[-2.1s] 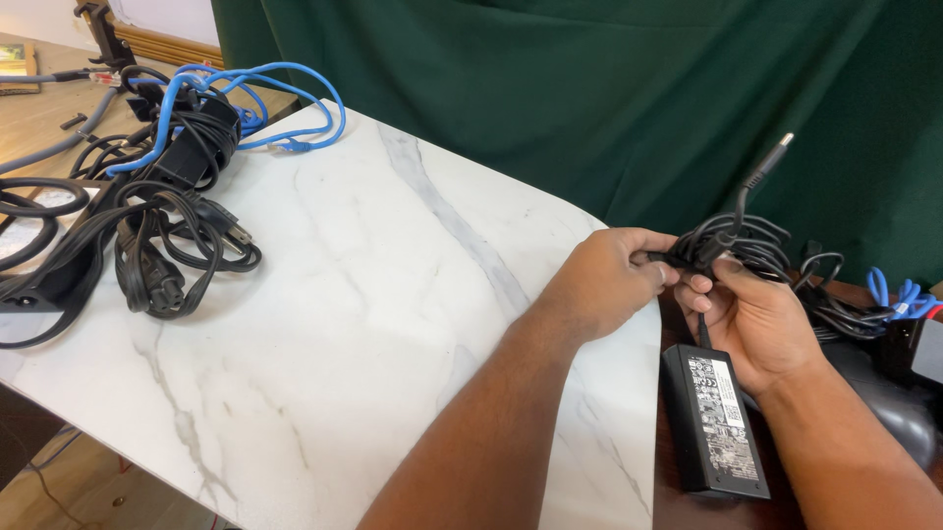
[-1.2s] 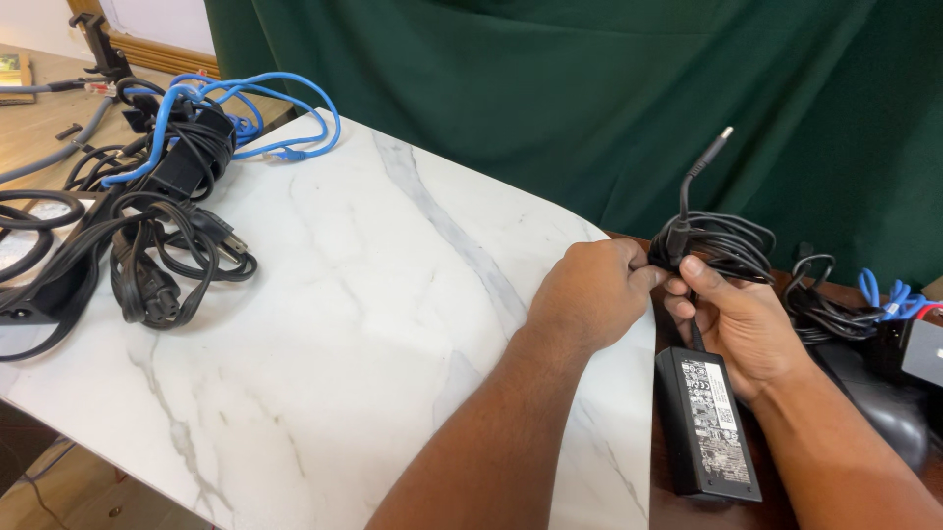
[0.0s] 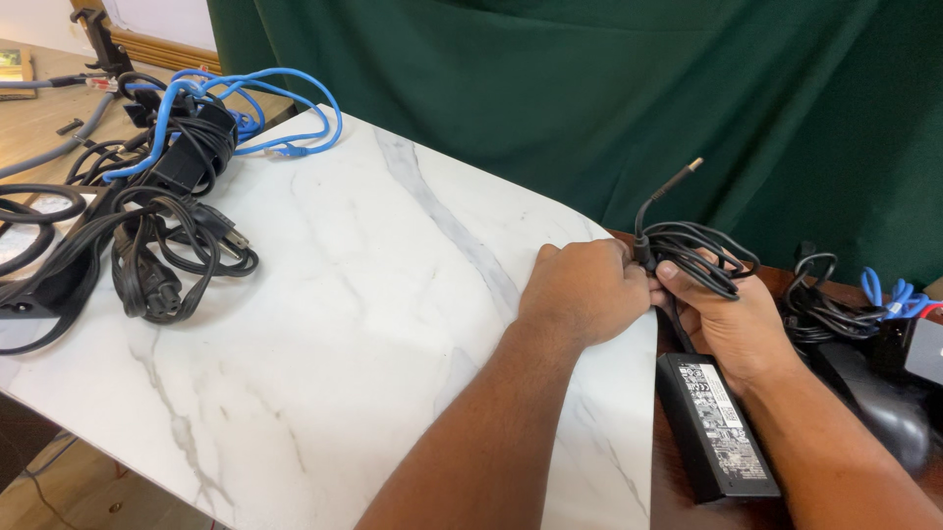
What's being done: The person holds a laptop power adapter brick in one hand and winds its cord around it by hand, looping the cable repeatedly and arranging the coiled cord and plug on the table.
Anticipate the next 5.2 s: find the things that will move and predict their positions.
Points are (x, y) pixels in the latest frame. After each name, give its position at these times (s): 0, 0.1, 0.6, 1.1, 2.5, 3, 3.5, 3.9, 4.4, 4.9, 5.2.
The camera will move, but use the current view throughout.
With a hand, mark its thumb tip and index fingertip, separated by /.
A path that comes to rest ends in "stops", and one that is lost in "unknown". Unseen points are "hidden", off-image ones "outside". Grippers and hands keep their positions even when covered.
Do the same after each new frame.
black laptop adapter with coiled cord: (718, 427) (717, 428) (722, 403) (701, 344) (761, 315) (831, 298) (863, 329) (774, 392) stops
left hand: (643, 275)/(624, 295) (658, 280)/(619, 309) (617, 252)/(596, 285) (579, 246)/(562, 280) (743, 315)/(727, 234) (827, 335)/(805, 219) (768, 370)/(755, 311) (699, 341)/(700, 330) (567, 254)/(553, 232) (370, 238)/(325, 212) (318, 200)/(285, 175)
right hand: (663, 269)/(661, 269) (656, 269)/(657, 261) (663, 293)/(653, 248) (685, 366)/(688, 326) (737, 292)/(727, 257) (808, 274)/(806, 276) (849, 319)/(862, 281) (803, 271)/(790, 226) (610, 226)/(592, 207) (525, 248)/(510, 238) (516, 255)/(500, 245)

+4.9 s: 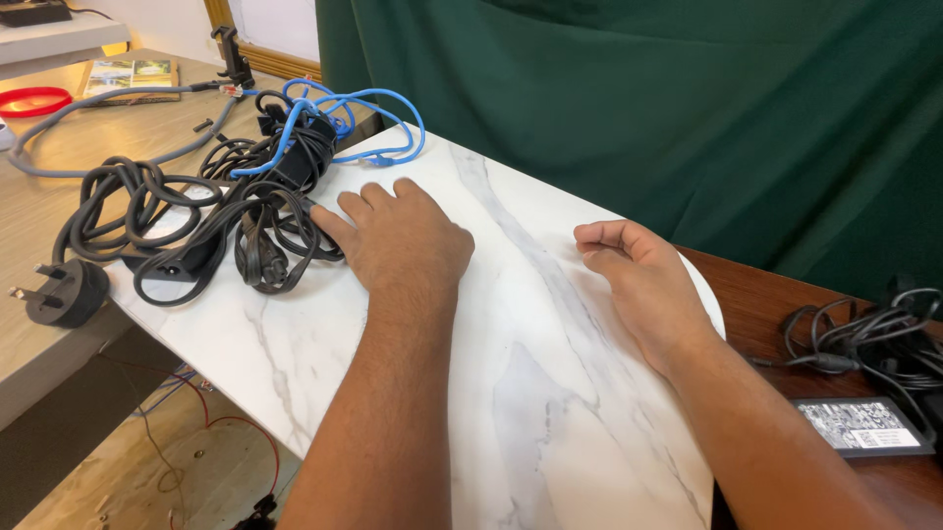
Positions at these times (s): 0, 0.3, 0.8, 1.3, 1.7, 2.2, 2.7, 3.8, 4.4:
black three-prong power cord: (268, 238) (268, 238) (325, 266) (548, 248) (628, 247) (653, 260) (655, 261) stops
left hand: (439, 237)/(399, 212) (396, 201)/(368, 178) (419, 239)/(390, 207) (630, 273)/(637, 208) (677, 277)/(654, 224) (672, 311)/(630, 254) (664, 308)/(631, 258) (659, 281)/(643, 246) (673, 255)/(614, 198)
right hand: (589, 251)/(574, 241) (580, 258)/(564, 248) (569, 261)/(555, 255) (639, 272)/(607, 213) (681, 266)/(672, 227) (707, 286)/(718, 276) (746, 325)/(764, 350) (685, 240)/(674, 226) (699, 248)/(697, 226)

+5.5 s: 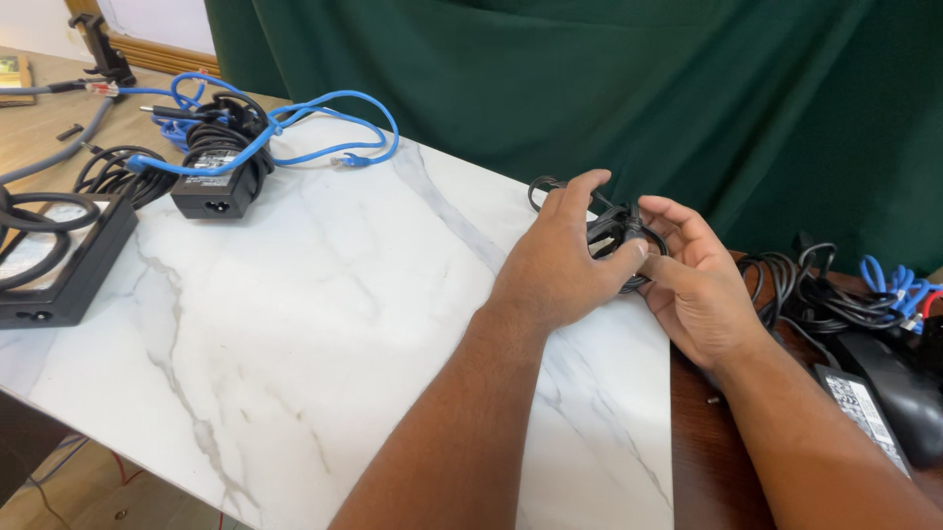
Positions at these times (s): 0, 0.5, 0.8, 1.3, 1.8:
black three-prong power cord: (616, 238) (622, 265) (638, 262) (642, 248) (627, 254)
left hand: (642, 245)/(598, 177) (640, 227)/(614, 234) (650, 248)/(639, 189) (628, 246)/(652, 174) (613, 245)/(618, 161)
right hand: (639, 258)/(643, 201) (669, 209)/(622, 221) (697, 204)/(654, 231) (686, 210)/(622, 223) (655, 240)/(615, 219)

